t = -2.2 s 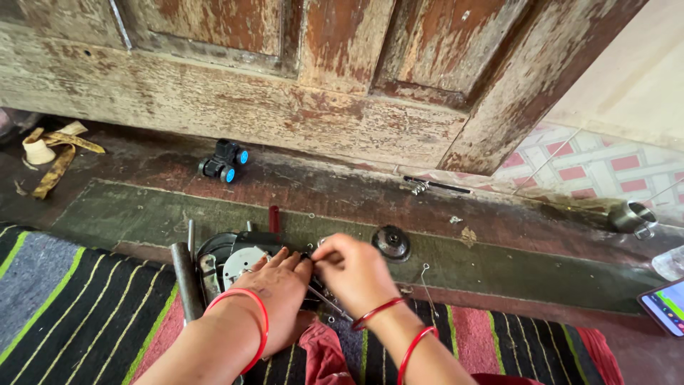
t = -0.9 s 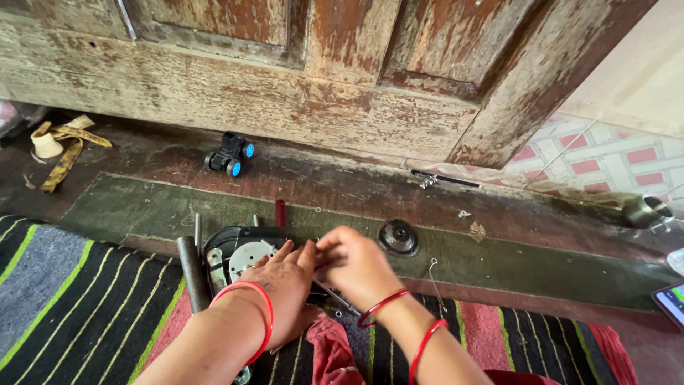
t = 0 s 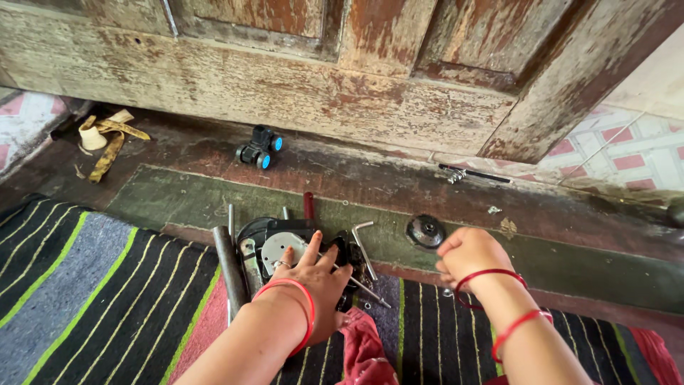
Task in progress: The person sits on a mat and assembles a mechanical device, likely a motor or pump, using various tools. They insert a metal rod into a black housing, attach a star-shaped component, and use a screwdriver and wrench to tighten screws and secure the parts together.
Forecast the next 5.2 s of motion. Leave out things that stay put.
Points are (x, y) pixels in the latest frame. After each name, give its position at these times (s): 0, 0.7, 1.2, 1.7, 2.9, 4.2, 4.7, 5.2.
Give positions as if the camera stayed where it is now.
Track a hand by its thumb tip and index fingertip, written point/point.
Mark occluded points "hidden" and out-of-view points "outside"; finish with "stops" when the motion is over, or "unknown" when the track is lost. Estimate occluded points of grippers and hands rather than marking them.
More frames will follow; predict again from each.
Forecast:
black round metal cap: (425, 231) (425, 231) (416, 234) (408, 244) (434, 287) stops
silver Allen key: (362, 249) (362, 249) (362, 249) (362, 249) (362, 249) (415, 245) (417, 293) (405, 298)
long steel shaft: (366, 290) (366, 290) (366, 290) (366, 290) (366, 290) (366, 290) (366, 290) (408, 292)
left hand: (343, 320)/(346, 263) (340, 330)/(341, 265) (341, 326)/(344, 265) (343, 325)/(343, 265) (351, 322)/(356, 268) (349, 328)/(350, 273) (329, 312)/(346, 273) (339, 279)/(353, 258)
right hand: (447, 257)/(441, 254) (417, 254)/(410, 241) (411, 250)/(419, 231) (390, 272)/(410, 233) (458, 272)/(465, 268) (411, 265)/(417, 283) (419, 275)/(423, 272) (370, 279)/(369, 280)

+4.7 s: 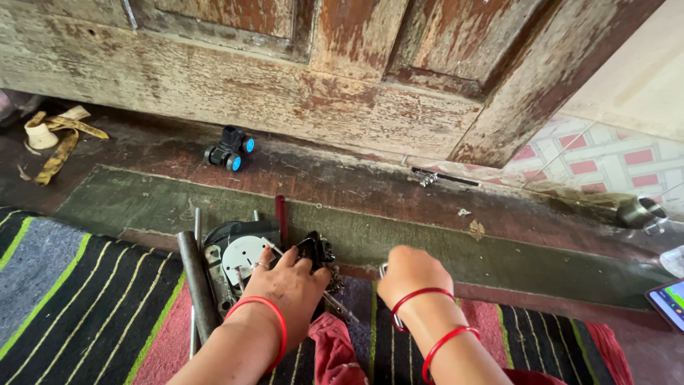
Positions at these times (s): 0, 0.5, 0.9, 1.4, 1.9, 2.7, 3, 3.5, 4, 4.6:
silver Allen key: (389, 294) (373, 296) stops
long steel shaft: (333, 301) (387, 295) (404, 294) (386, 301) stops
thin bent wire hook: hidden (333, 302) (333, 302) (333, 302) (333, 288) (333, 264) (395, 321) stops
left hand: (302, 316)/(320, 276) (312, 283)/(327, 261) (301, 273)/(308, 242) (288, 287)/(294, 270) (301, 283)/(298, 262) (298, 286)/(297, 263) (302, 288)/(299, 262) (295, 290)/(296, 265) (304, 292)/(298, 263) (304, 293)/(298, 265)
right hand: (393, 276)/(397, 273) (344, 281)/(343, 282) (404, 287)/(404, 292) (337, 278)/(334, 278) (387, 281)/(389, 284) (349, 269)/(360, 272) (404, 286)/(415, 302) (340, 281)/(348, 279) (371, 273)/(372, 287) (423, 300)/(432, 310)

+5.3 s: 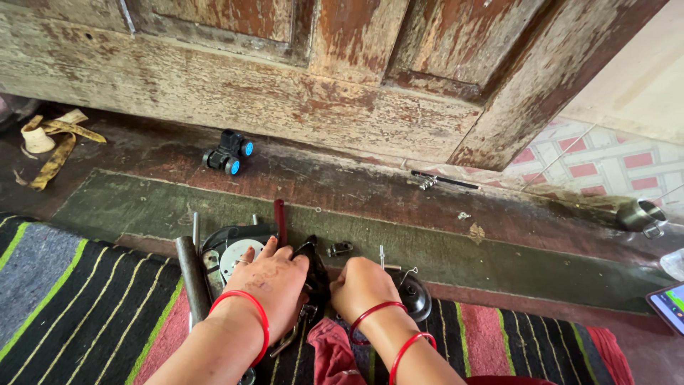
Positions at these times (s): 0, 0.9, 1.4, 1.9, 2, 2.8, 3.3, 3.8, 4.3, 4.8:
small black metal bracket: (339, 249) (339, 249) (365, 260) (388, 269) hidden hidden hidden hidden hidden hidden
curved black metal lever: (312, 252) (312, 252) (312, 252) (312, 252) (312, 252) (373, 241) (380, 247) (387, 254) (394, 260) (394, 260)
left hand: (293, 296)/(294, 272) (294, 300)/(300, 267) (288, 295)/(296, 274) (285, 301)/(294, 282) (282, 302)/(291, 286) (280, 308)/(290, 291) (281, 302)/(289, 291) (280, 304)/(289, 290) (282, 296)/(292, 283) (281, 302)/(293, 279)
right hand: (338, 287)/(344, 291) (409, 298)/(418, 307) (344, 267)/(331, 245) (394, 273)/(392, 263) (389, 268)/(390, 260) (387, 262)/(394, 262) (358, 256)/(355, 257) (376, 256)/(372, 258) (328, 272)/(309, 257) (389, 266)/(387, 263)

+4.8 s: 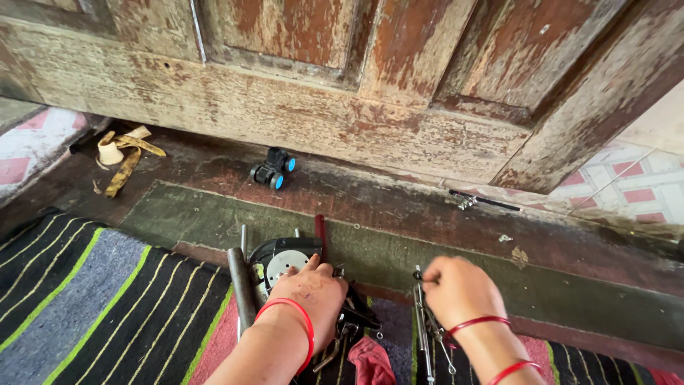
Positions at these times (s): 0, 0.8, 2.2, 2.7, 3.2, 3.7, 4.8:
black forked linkage arm: (363, 314) (417, 262) (421, 254) stops
left hand: (324, 316)/(335, 294) (321, 321)/(333, 299) (322, 314)/(331, 301) (320, 320)/(336, 296) (322, 314)/(333, 296) (321, 301)/(331, 285) (315, 300)/(325, 283)
right hand: (430, 286)/(427, 283) (420, 277)/(426, 267) (350, 318)/(359, 306) (401, 288)/(411, 281) (380, 291)/(377, 285) (426, 279)/(430, 264) (434, 286)/(443, 287)

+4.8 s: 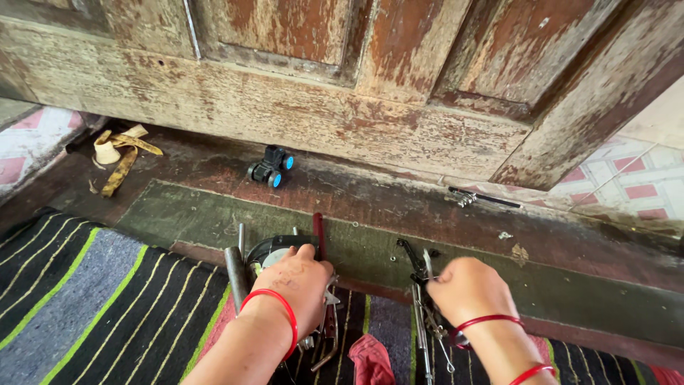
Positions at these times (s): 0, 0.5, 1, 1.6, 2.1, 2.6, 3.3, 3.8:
bent brown metal rod: (327, 356) (327, 356) (327, 356) (327, 356) (327, 356) (324, 354) (361, 334) (409, 307)
right hand: (432, 285)/(441, 285) (353, 309)/(342, 293) (393, 279)/(391, 274) (360, 271)/(367, 274) (343, 316)/(355, 314) (328, 320)/(334, 320) (402, 278)/(403, 272) (329, 316)/(335, 303)

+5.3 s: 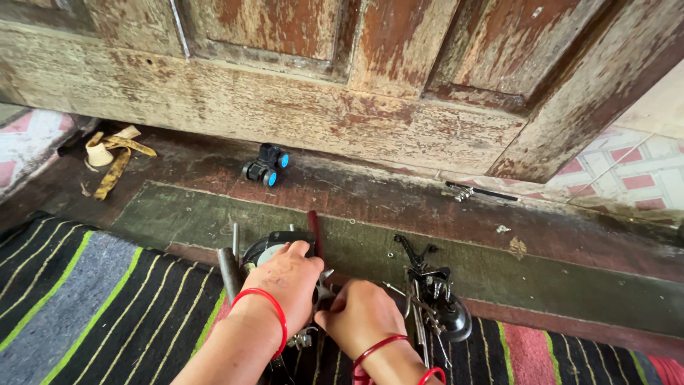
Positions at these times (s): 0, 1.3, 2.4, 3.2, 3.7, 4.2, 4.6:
dark red pipe: (316, 237) (335, 272) (392, 248) (361, 238) stops
spiked silver metal piece with holes: (324, 286) (324, 286) (324, 286) (334, 264) (415, 280) (438, 278) (438, 278)
black housing with silver disc: (273, 250) (273, 250) (276, 248) (285, 238) stops
left hand: (301, 291)/(311, 276) (300, 294)/(313, 276) (303, 287)/(312, 273) (289, 267)/(287, 250) (290, 276)/(289, 255) (279, 270)/(283, 253) (275, 270)/(282, 255)
right hand: (322, 319)/(338, 317) (368, 323)/(373, 307) (401, 297)/(412, 290) (364, 258)/(366, 255) (460, 268)/(457, 268) (351, 288)/(347, 288) (365, 287)/(361, 286)

